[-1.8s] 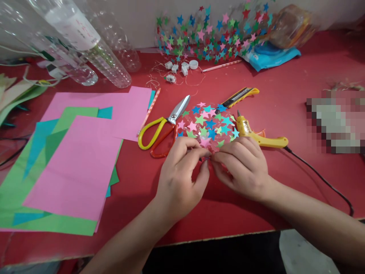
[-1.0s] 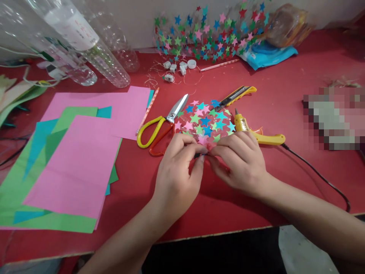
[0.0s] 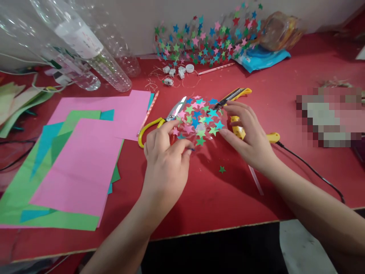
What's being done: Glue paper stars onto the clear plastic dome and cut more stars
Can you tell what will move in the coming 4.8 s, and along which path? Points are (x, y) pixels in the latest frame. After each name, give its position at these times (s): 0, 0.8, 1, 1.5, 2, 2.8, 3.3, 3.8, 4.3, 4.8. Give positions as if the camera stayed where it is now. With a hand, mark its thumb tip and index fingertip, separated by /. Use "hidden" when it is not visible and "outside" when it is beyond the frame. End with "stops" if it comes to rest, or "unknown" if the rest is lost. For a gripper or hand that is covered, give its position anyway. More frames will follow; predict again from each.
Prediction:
left hand: (186, 149)/(191, 148) (190, 151)/(195, 156) (189, 151)/(196, 154) (187, 150)/(194, 152) (193, 149)/(195, 152) (192, 146)/(204, 134) (183, 138)/(186, 131) (178, 133)/(172, 141) (173, 136)/(171, 142) (176, 136)/(171, 128)
right hand: (222, 130)/(221, 111) (223, 127)/(227, 108) (223, 126)/(224, 111) (217, 135)/(217, 117) (217, 135)/(217, 118) (221, 132)/(217, 120) (223, 131)/(219, 118) (229, 128)/(219, 119) (253, 118)/(242, 109) (230, 168)/(227, 170)

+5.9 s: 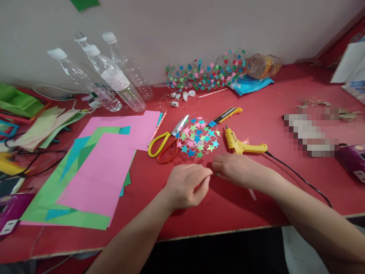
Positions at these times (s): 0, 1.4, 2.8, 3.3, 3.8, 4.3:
left hand: (205, 175)/(211, 177) (207, 172)/(202, 178) (216, 176)/(215, 176) (215, 175)/(216, 175) (215, 175)/(215, 175) (214, 173)/(216, 171)
right hand: (219, 170)/(220, 174) (222, 173)/(222, 178) (226, 143)/(213, 131) (220, 146)/(212, 137) (220, 147)/(209, 133) (228, 143)/(219, 136)

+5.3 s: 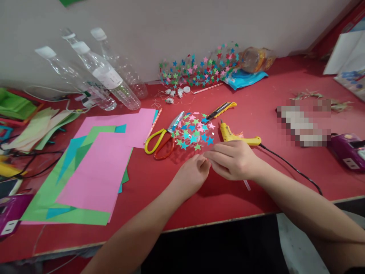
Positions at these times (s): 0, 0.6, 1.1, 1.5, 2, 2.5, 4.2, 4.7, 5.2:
small green paper star: hidden (203, 158) (206, 165) (197, 155) (182, 147) (177, 139) stops
yellow hot glue gun: (232, 138) (232, 138) (232, 138) (232, 138) (228, 139) (218, 141) (215, 149) stops
left hand: (208, 164)/(208, 169) (202, 159)/(203, 158) (204, 163)/(202, 168) (194, 155)/(195, 158) (178, 147)/(181, 152) (174, 142)/(176, 146) stops
right hand: (212, 158)/(208, 160) (207, 160)/(210, 162) (205, 161)/(210, 165) (227, 133)/(221, 131) (240, 141)/(237, 139) (212, 155)/(217, 152) (205, 159)/(207, 157) unknown

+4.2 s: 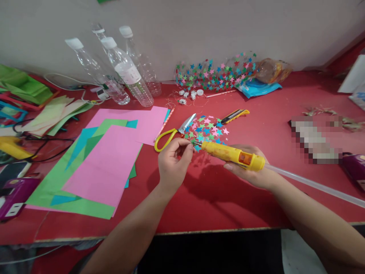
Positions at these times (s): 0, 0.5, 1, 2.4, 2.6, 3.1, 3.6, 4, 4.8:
small green paper star: (193, 142) (194, 142) (194, 142) (215, 161) (215, 161) hidden hidden hidden hidden
yellow hot glue gun: (234, 155) (234, 155) (233, 155) (211, 183) stops
left hand: (191, 145)/(192, 149) (190, 145)/(192, 149) (191, 144)/(194, 148) (214, 161)/(211, 166) (214, 160)/(212, 167) (213, 156)/(215, 145) (213, 155)/(215, 148) (211, 157)/(214, 149) (210, 154)/(215, 149)

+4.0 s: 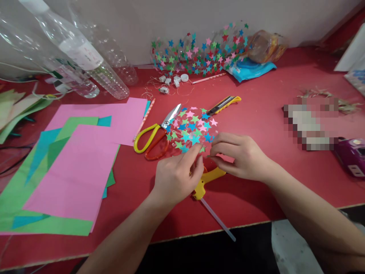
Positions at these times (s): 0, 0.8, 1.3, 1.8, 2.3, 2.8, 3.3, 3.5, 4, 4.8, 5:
left hand: (198, 157)/(201, 146) (196, 154)/(202, 146) (196, 155)/(200, 150) (197, 157)/(201, 150) (197, 157)/(201, 151) (197, 158)/(201, 153) (197, 159)/(201, 154) (197, 158)/(201, 153) (197, 157)/(199, 153) stops
right hand: (214, 155)/(212, 160) (211, 154)/(210, 158) (209, 155)/(207, 158) (210, 154)/(206, 158) (209, 153)/(206, 157) (208, 153)/(204, 155) (207, 153)/(203, 154) (207, 153)/(203, 154) (206, 154)/(203, 153) (215, 144)/(211, 145) (220, 139)/(215, 140)

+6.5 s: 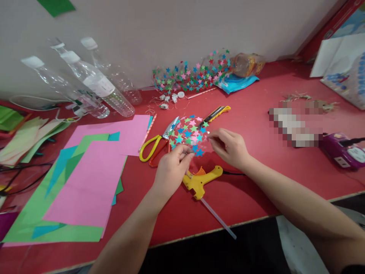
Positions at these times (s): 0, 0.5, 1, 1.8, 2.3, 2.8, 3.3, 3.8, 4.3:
yellow hot glue gun: (197, 184) (197, 184) (197, 184) (197, 184) (197, 184) (197, 184) (192, 182) (224, 135) (234, 124)
left hand: (192, 154)/(192, 156) (193, 154)/(192, 155) (194, 153)/(193, 155) (189, 150)/(192, 145) (192, 151)/(190, 135) (178, 140)/(178, 130) (161, 134)/(156, 132) (149, 131)/(153, 139) (173, 142)/(172, 142)
right hand: (213, 140)/(208, 141) (205, 143)/(205, 131) (205, 143)/(204, 132) (210, 139)/(206, 133) (213, 135)/(208, 130) (211, 159)/(203, 161) (210, 179)/(198, 176) (241, 143)/(225, 134) (247, 128)/(238, 121)

